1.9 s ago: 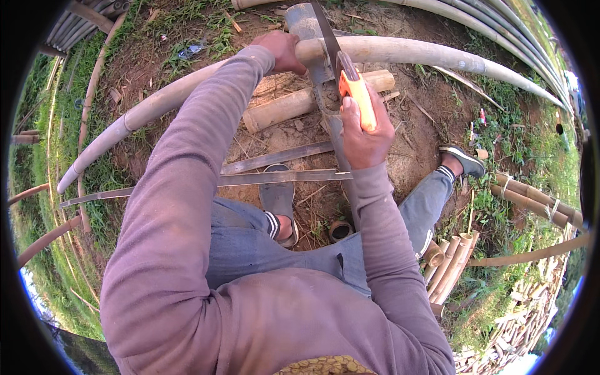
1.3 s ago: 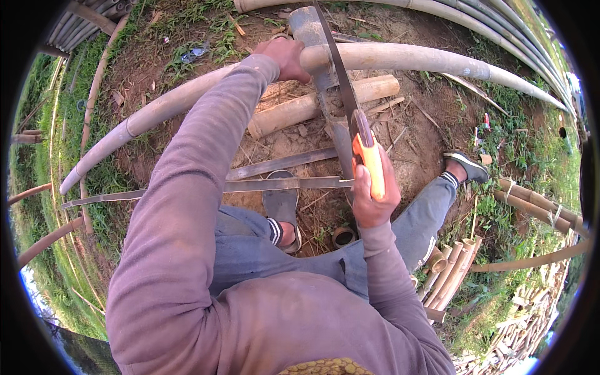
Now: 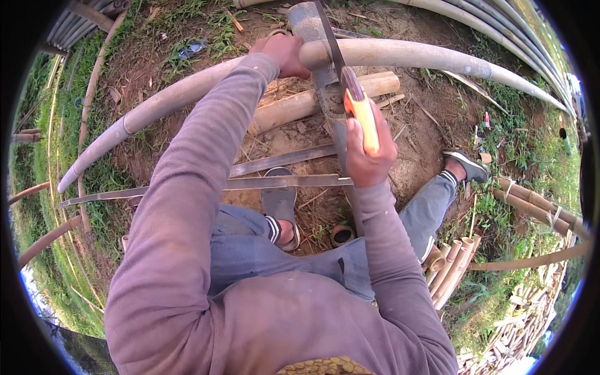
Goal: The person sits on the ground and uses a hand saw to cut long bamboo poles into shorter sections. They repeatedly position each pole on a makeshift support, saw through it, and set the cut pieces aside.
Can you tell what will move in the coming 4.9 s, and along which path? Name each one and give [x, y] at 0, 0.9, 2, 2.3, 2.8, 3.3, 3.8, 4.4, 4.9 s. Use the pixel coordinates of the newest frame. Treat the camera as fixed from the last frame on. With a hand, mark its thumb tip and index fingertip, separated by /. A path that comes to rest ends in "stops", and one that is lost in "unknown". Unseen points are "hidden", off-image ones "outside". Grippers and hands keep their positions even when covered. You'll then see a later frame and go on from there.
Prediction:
hand saw with orange handle: [347, 77] [376, 116] [370, 50] [380, 163] [382, 163] [379, 156] [368, 73] [374, 101] [359, 62]
long pale bamboo pole: [317, 53] [333, 55] [335, 54] [330, 54] [329, 50] [328, 49] [333, 55] [336, 73] [323, 46]
left hand: [302, 75]/[295, 51] [321, 77]/[313, 46] [325, 75]/[314, 47] [319, 76]/[309, 50] [318, 74]/[309, 47] [317, 71]/[310, 46] [320, 77]/[311, 49] [324, 95]/[317, 61] [309, 67]/[299, 39]
right hand: [359, 134]/[377, 114] [384, 168]/[397, 149] [370, 82]/[383, 68] [385, 219]/[398, 198] [388, 218]/[401, 196] [384, 208]/[397, 186] [369, 128]/[389, 102] [373, 158]/[391, 138] [356, 112]/[375, 94]

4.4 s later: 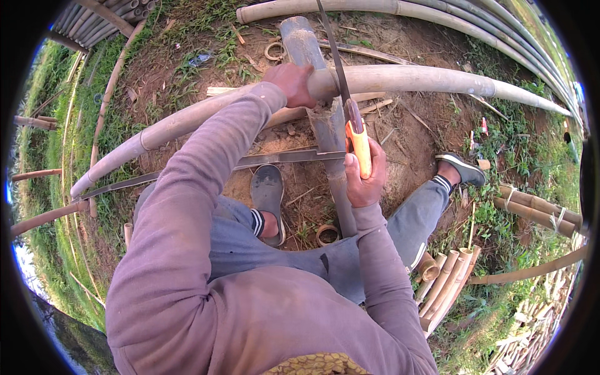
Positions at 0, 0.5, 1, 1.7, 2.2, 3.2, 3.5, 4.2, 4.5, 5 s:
hand saw with orange handle: [349, 103] [337, 70] [352, 138] [345, 99] [347, 102] [351, 121] [354, 118] [359, 107] [347, 93] [347, 86]
long pale bamboo pole: [322, 82] [315, 60] [308, 54] [315, 52] [312, 54] [317, 65] [313, 65] [308, 55] [304, 44] [308, 45]
left hand: [310, 102]/[307, 73] [301, 79]/[294, 53] [297, 72]/[294, 51] [302, 68]/[299, 49] [299, 70]/[296, 51] [303, 84]/[296, 56] [298, 84]/[293, 55] [288, 72]/[290, 47] [287, 61]/[286, 34] [292, 61]/[287, 40]
right hand: [347, 156]/[366, 138] [332, 114]/[353, 98] [351, 192]/[365, 184] [343, 145]/[352, 143] [349, 149]/[358, 148] [352, 174]/[368, 164] [361, 171]/[382, 153] [364, 160]/[382, 143] [352, 139]/[368, 125] [354, 131]/[372, 116]

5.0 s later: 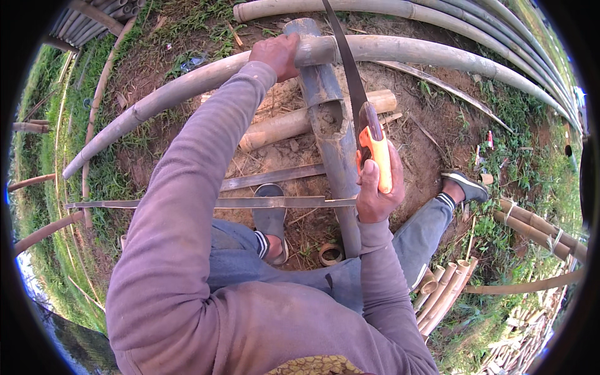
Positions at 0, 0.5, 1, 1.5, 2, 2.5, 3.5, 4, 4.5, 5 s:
hand saw with orange handle: [363, 108] [362, 106] [363, 91] [360, 104] [363, 134] [362, 153] [365, 154] [365, 155] [362, 152] [360, 138]
right hand: [368, 162]/[387, 143] [367, 160]/[387, 142] [373, 142]/[388, 123] [369, 159]/[387, 139] [366, 191]/[385, 170] [364, 208]/[384, 188] [366, 198]/[385, 178] [364, 209]/[386, 188] [362, 201]/[383, 181] [362, 192]/[384, 171]

